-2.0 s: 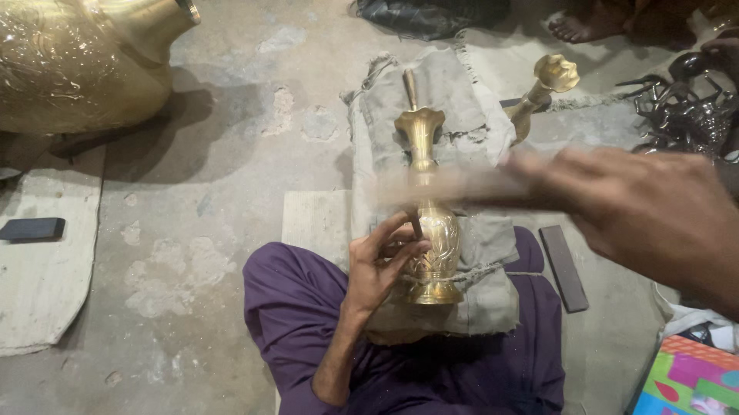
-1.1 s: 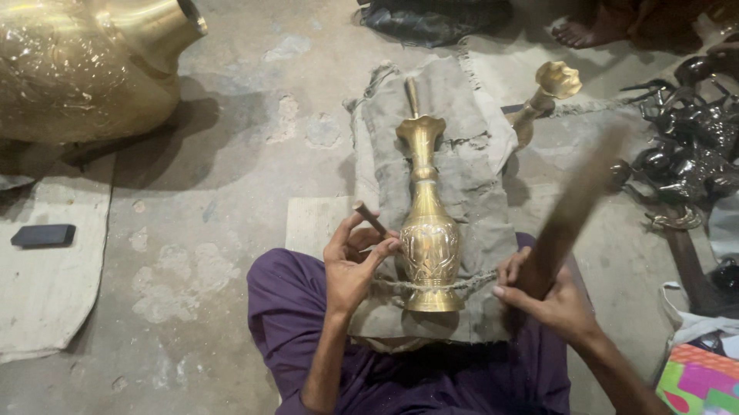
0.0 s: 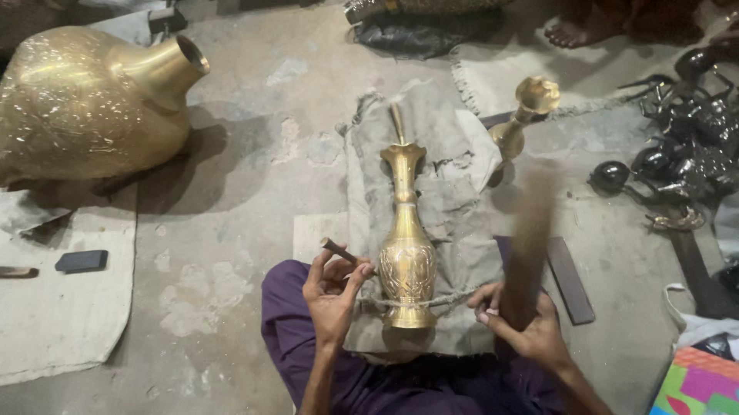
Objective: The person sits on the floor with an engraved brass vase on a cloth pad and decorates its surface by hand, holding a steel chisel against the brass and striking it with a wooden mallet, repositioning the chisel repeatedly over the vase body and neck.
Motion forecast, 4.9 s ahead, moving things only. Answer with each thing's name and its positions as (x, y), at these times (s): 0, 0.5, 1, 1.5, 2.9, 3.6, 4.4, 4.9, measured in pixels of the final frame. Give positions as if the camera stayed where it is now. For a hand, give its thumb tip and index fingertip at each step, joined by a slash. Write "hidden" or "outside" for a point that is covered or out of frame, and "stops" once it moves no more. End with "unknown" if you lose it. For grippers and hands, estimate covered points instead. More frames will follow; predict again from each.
steel chisel: (344, 254) (385, 249) (412, 251) (415, 253) (416, 247) stops
flat wooden mallet: (528, 251) (553, 242) (505, 250) (524, 247) (538, 243) (542, 238) (544, 244) (538, 219)
left hand: (363, 267)/(345, 243) (396, 267)/(385, 235) (407, 271)/(411, 235) (410, 272)/(412, 237) (412, 267)/(415, 233) stops
right hand: (482, 315)/(492, 310) (498, 303)/(509, 289) (518, 298)/(531, 262) (539, 276)/(525, 228) (570, 254)/(530, 215) (564, 254)/(535, 215) (560, 253)/(527, 224) (566, 243)/(545, 195)

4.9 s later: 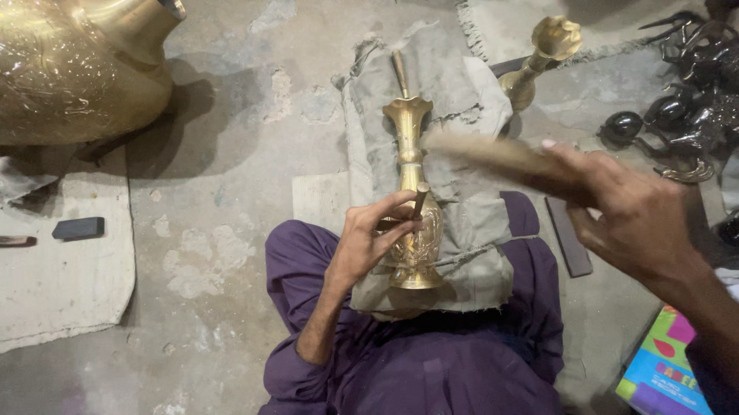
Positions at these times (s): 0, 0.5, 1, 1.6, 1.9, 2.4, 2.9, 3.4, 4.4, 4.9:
flat wooden mallet: (545, 176) (546, 181) (560, 180) (541, 200) (559, 188) (559, 186) (561, 175) (548, 191) (562, 190) (560, 177)
right hand: (571, 200)/(554, 151) (563, 197)/(544, 156) (570, 179)/(545, 151) (549, 211)/(518, 175) (578, 196)/(550, 168) (578, 191)/(554, 171) (572, 204)/(547, 148) (569, 210)/(540, 162) (579, 196)/(553, 170) (571, 204)/(552, 152)

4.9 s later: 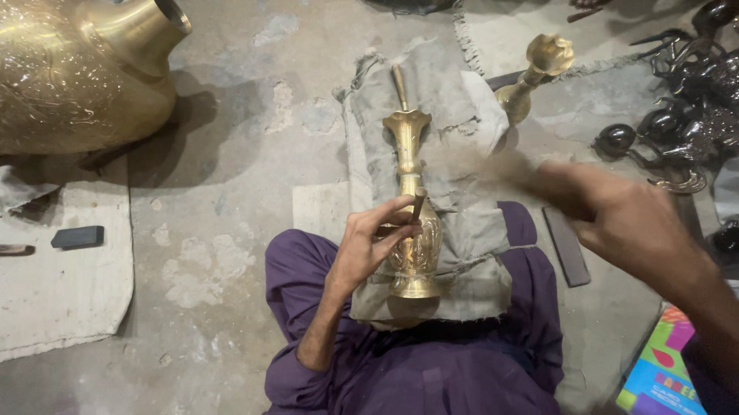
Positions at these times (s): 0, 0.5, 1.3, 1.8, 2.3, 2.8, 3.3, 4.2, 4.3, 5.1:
flat wooden mallet: (557, 188) (561, 188) (545, 155) (551, 174) (548, 179) (549, 181) (541, 199) (548, 173) (541, 157) (544, 187)
right hand: (568, 214)/(548, 163) (562, 216)/(552, 162) (548, 207)/(558, 161) (560, 205)/(564, 157) (568, 210)/(559, 157) (567, 207)/(560, 158) (562, 221)/(538, 170) (566, 201)/(558, 155) (562, 204)/(560, 152) (553, 210)/(545, 160)

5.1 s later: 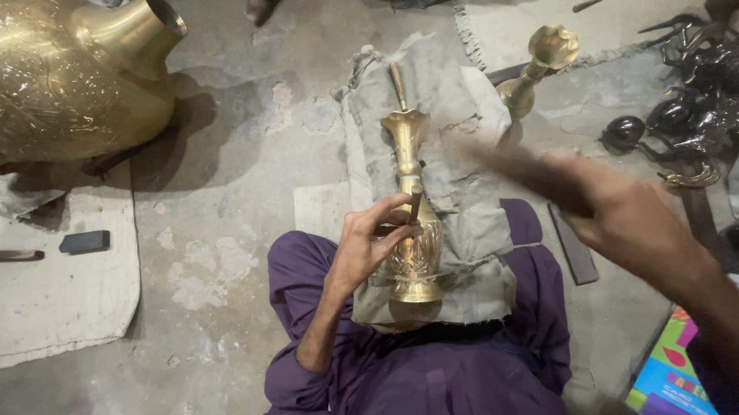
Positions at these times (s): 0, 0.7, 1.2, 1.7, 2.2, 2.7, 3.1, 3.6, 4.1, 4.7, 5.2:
flat wooden mallet: (548, 184) (542, 194) (556, 167) (547, 178) (547, 191) (546, 191) (560, 187) (546, 216) (540, 151) (549, 195) (547, 198)
left hand: (412, 230)/(410, 197) (419, 226)/(419, 190) (419, 227)/(426, 190) (420, 228)/(420, 192) stops
right hand: (558, 208)/(550, 157) (576, 214)/(552, 169) (559, 211)/(570, 156) (572, 201)/(566, 154) (578, 204)/(553, 167) (571, 202)/(547, 169) (560, 218)/(544, 165) (544, 239)/(515, 191) (558, 204)/(560, 142) (571, 207)/(547, 171) (573, 216)/(544, 175)

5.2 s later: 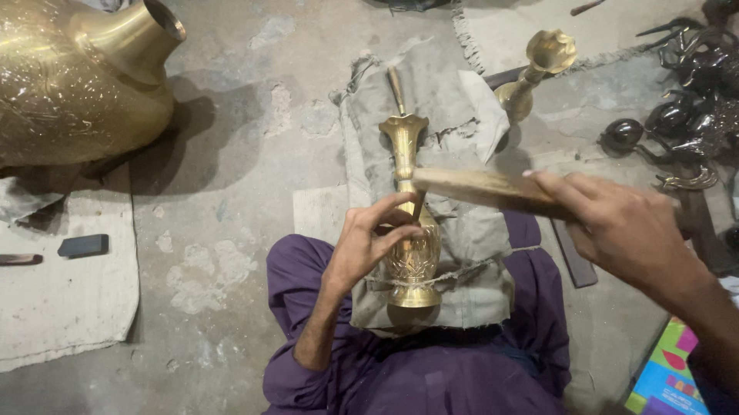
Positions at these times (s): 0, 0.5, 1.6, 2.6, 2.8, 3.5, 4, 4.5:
flat wooden mallet: (546, 201) (555, 188) (551, 202) (544, 190) (559, 177) (544, 174) (548, 186) (548, 189)
right hand: (572, 219)/(542, 178) (570, 220)/(546, 169) (588, 217)/(553, 180) (570, 202)/(541, 169) (558, 208)/(542, 148) (567, 196)/(547, 150) (566, 193)/(541, 163) (568, 203)/(543, 164)

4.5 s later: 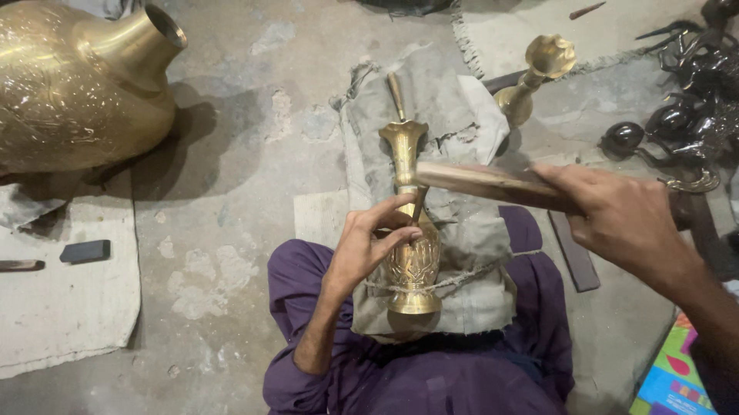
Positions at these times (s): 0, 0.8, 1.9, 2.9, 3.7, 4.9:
steel chisel: (418, 206) (419, 209) (357, 233) (406, 233) stops
flat wooden mallet: (548, 194) (554, 199) (420, 306) (513, 199) (518, 192) (530, 182)
left hand: (417, 233)/(415, 194) (415, 232)/(417, 195) (375, 241)/(353, 223) (415, 246)/(401, 217) stops
right hand: (569, 208)/(544, 168) (579, 205)/(546, 171) (445, 312)/(423, 275) (504, 266)/(512, 225) (550, 214)/(527, 166) (561, 224)/(532, 168)

